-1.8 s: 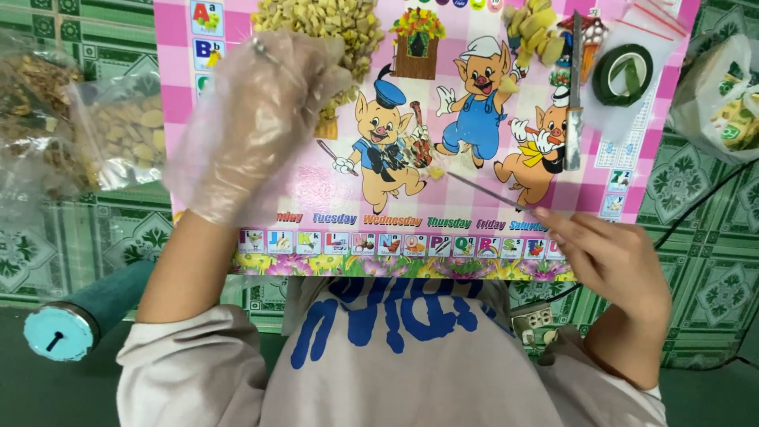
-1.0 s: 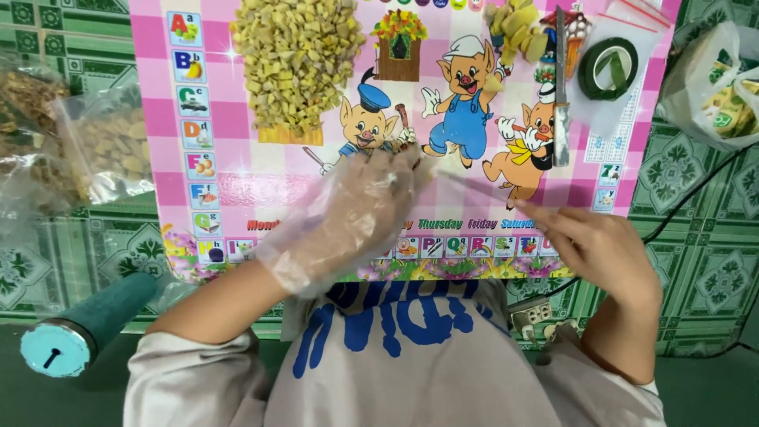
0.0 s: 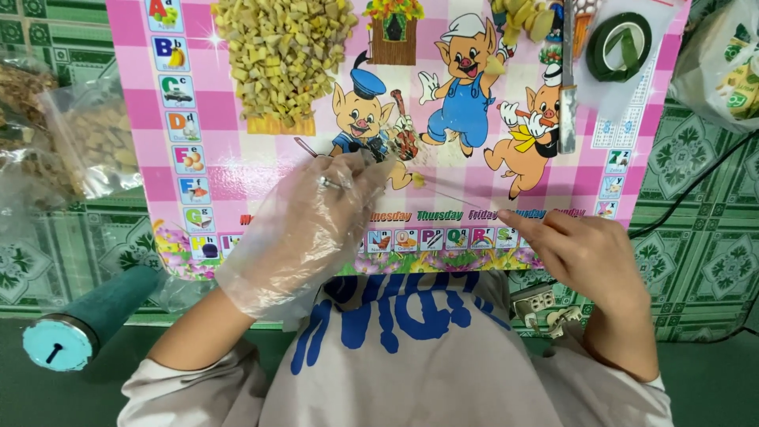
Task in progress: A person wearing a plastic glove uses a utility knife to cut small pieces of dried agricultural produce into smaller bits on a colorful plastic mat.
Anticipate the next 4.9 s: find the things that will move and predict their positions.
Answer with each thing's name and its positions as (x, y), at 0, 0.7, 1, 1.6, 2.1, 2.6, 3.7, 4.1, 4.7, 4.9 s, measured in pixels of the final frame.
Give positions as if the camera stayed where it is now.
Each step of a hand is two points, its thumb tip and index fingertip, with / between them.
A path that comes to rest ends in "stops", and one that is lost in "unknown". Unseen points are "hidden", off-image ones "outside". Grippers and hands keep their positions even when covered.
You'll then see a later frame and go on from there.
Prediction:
yellow-handled knife: (489, 208) (482, 205) (489, 209) (491, 211) (482, 211) (494, 198) (481, 213) (474, 194) (471, 201) (471, 205)
left hand: (368, 201)/(387, 154) (422, 184)/(436, 146) (420, 183)/(432, 154) (427, 199)/(433, 136) (438, 190)/(431, 154) (422, 186)/(432, 134) (411, 207)/(425, 134) (411, 208)/(426, 132) (446, 213)/(422, 177) (438, 208)/(423, 179)
right hand: (538, 227)/(507, 206) (520, 227)/(488, 198) (540, 248)/(499, 208) (543, 236)/(507, 205) (517, 229)/(490, 207) (544, 224)/(514, 201) (532, 229)/(500, 210) (533, 197)/(490, 188) (507, 216)/(474, 197) (511, 215)/(479, 203)

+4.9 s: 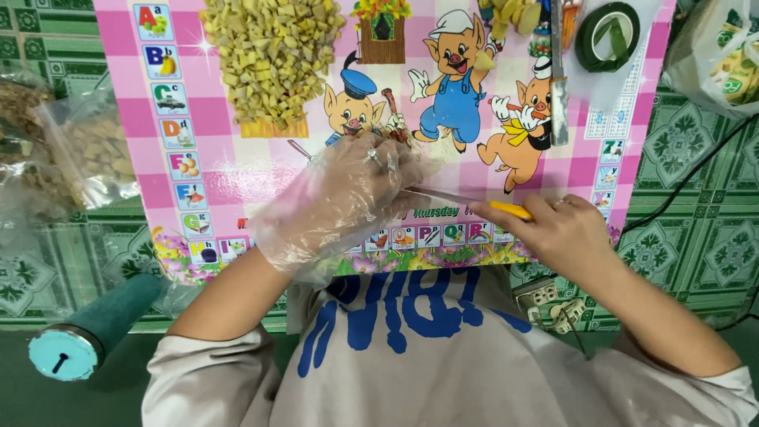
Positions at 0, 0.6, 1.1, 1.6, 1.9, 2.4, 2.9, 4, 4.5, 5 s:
yellow-handled knife: (467, 200) (477, 189) (474, 191) (469, 190) (504, 194) (547, 170) (546, 176) (498, 184) stops
left hand: (434, 204)/(418, 175) (438, 218)/(414, 173) (419, 209)/(427, 151) (422, 183)/(425, 159) (422, 180)/(430, 155) (370, 146)/(392, 123) (361, 131)/(280, 27) outside outside outside
right hand: (509, 209)/(476, 198) (514, 196)/(486, 192) (528, 198)/(483, 186) (512, 210)/(475, 184) (557, 219)/(522, 189) (581, 200)/(567, 171) (569, 203)/(563, 177) (312, 262)/(343, 271) (311, 317)/(286, 262) (342, 311)/(320, 265)

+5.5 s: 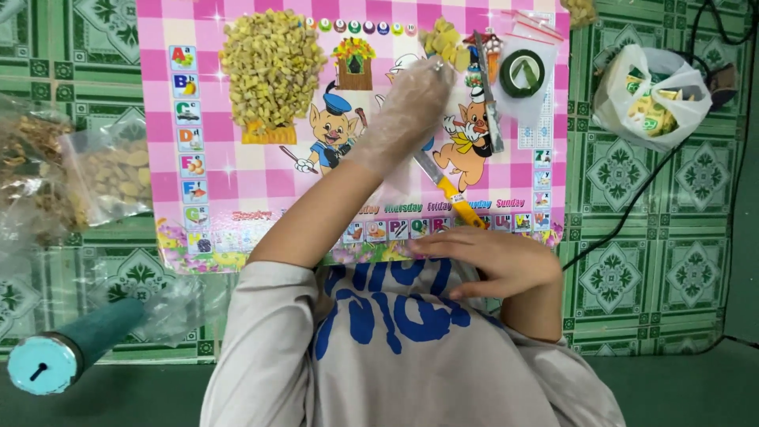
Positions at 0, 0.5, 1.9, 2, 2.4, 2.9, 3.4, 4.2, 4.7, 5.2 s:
slim metal knife: (489, 93) (489, 93) (422, 170) (412, 176) (403, 189) (402, 189) (405, 186) (405, 189) (404, 196) (399, 198)
left hand: (434, 80)/(442, 78) (372, 158)/(364, 134) (362, 182)/(353, 165) (366, 176)/(348, 153) (357, 199)/(337, 154) (356, 183)/(331, 118) (352, 190)/(333, 126) (357, 179)/(357, 134) (358, 191)/(348, 140) (363, 186)/(367, 158)
right hand: (453, 295)/(417, 250) (481, 182)/(492, 170) (430, 187)/(426, 188) (422, 193)/(422, 193) (417, 203)/(425, 201) (420, 205)/(424, 209) (424, 201)/(423, 208) (423, 198)/(430, 194) (421, 207)/(429, 204) (416, 211)/(425, 205)

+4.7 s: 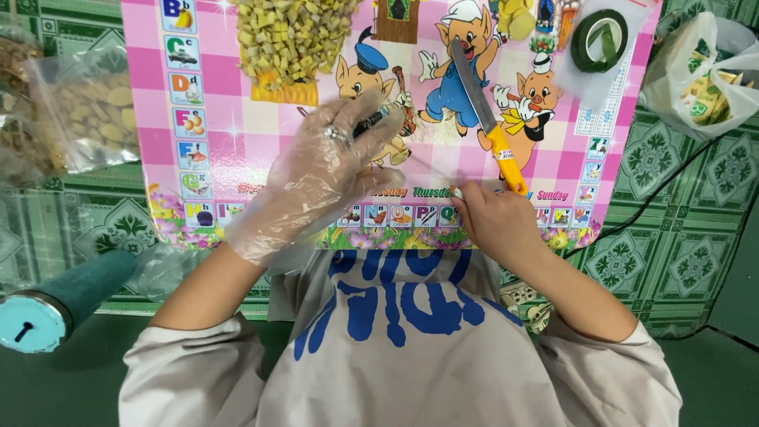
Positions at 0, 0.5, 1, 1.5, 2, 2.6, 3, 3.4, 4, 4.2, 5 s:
slim metal knife: (444, 180) (437, 180) (433, 171) (434, 173) (452, 183) (477, 193) (490, 180) (468, 184) (451, 193) (458, 191) (453, 197)
left hand: (398, 176)/(399, 113) (404, 169)/(415, 137) (403, 166)/(415, 139) (404, 168)/(414, 136) (403, 166)/(412, 136) (405, 176)/(412, 123) (415, 169)/(403, 121) (408, 161)/(403, 133) (405, 179)/(397, 142) (410, 182)/(392, 138) (403, 174)/(392, 139)
right hand: (459, 193)/(468, 191) (451, 196)/(464, 191) (447, 185)/(462, 169) (449, 187)/(463, 172) (470, 200)/(492, 193) (504, 215)/(519, 207) (512, 202)/(522, 190) (485, 208)/(485, 192) (468, 215)/(470, 197) (476, 213)/(476, 197) (468, 216)/(471, 207)

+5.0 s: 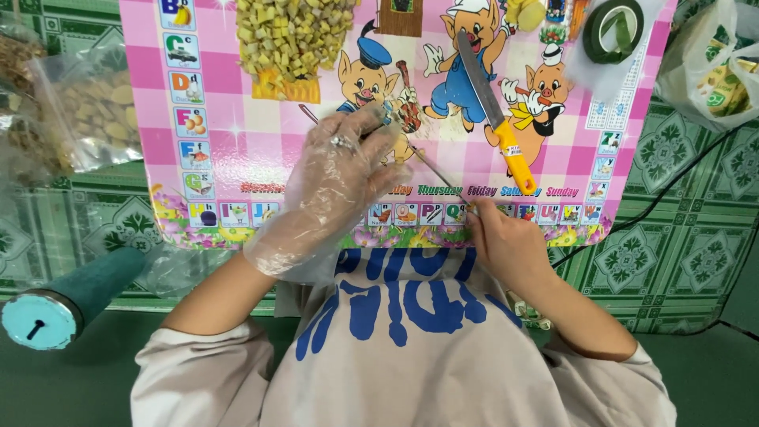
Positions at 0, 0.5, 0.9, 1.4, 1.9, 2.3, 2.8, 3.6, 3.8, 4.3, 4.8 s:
slim metal knife: (458, 195) (462, 191) (469, 188) (461, 190) (465, 190) (488, 201) (477, 190) (466, 186) (465, 191) (502, 194) (488, 190)
small yellow ginger slice: (402, 149) (406, 152) hidden hidden hidden hidden hidden hidden hidden hidden (422, 154)
left hand: (405, 173)/(394, 137) (432, 183)/(418, 120) (437, 178)/(432, 133) (431, 172)/(432, 137) (433, 169)/(431, 149) (439, 188)/(433, 146) (437, 186)/(430, 142) (429, 179)/(426, 137) (430, 173)/(431, 148) (433, 176)/(438, 149) (429, 172)/(422, 150)
right hand: (473, 214)/(475, 205) (482, 216)/(482, 203) (487, 211)/(488, 199) (475, 211)/(481, 207) (482, 214)/(490, 211) (512, 226)/(522, 219) (497, 214)/(502, 204) (483, 206)/(488, 201) (485, 209)/(489, 205) (529, 214)/(535, 208) (515, 209)/(526, 203)

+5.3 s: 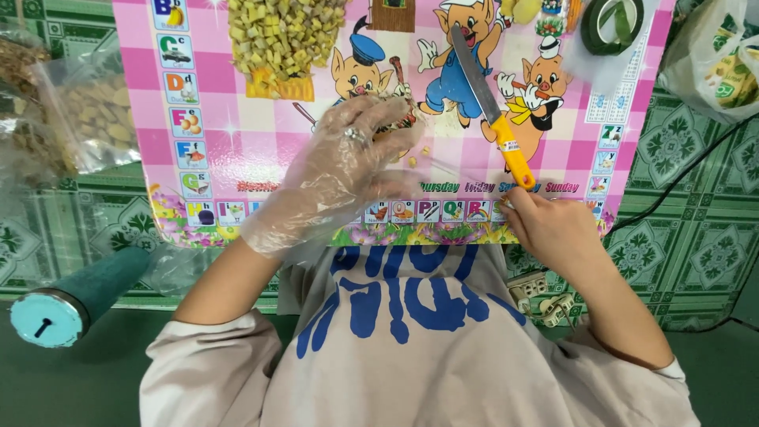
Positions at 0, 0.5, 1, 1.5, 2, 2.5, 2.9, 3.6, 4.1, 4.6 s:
slim metal knife: (484, 189) (468, 188) (467, 187) (460, 189) (493, 185) (471, 198) (452, 193) stops
small yellow ginger slice: (413, 159) (410, 159) (409, 159) (405, 162) (401, 166) (397, 169) stops
left hand: (422, 193)/(403, 146) (410, 205)/(415, 135) (410, 204)/(415, 138) (423, 187)/(415, 151) (430, 180)/(414, 154) (397, 209)/(389, 170) (396, 203)/(384, 155) (395, 201)/(382, 154) stops
right hand: (512, 207)/(516, 200) (491, 207)/(494, 200) (489, 203)/(496, 199) (482, 208)/(487, 201) (523, 215)/(527, 205) (493, 217)/(498, 210) (473, 214)/(477, 206) stops

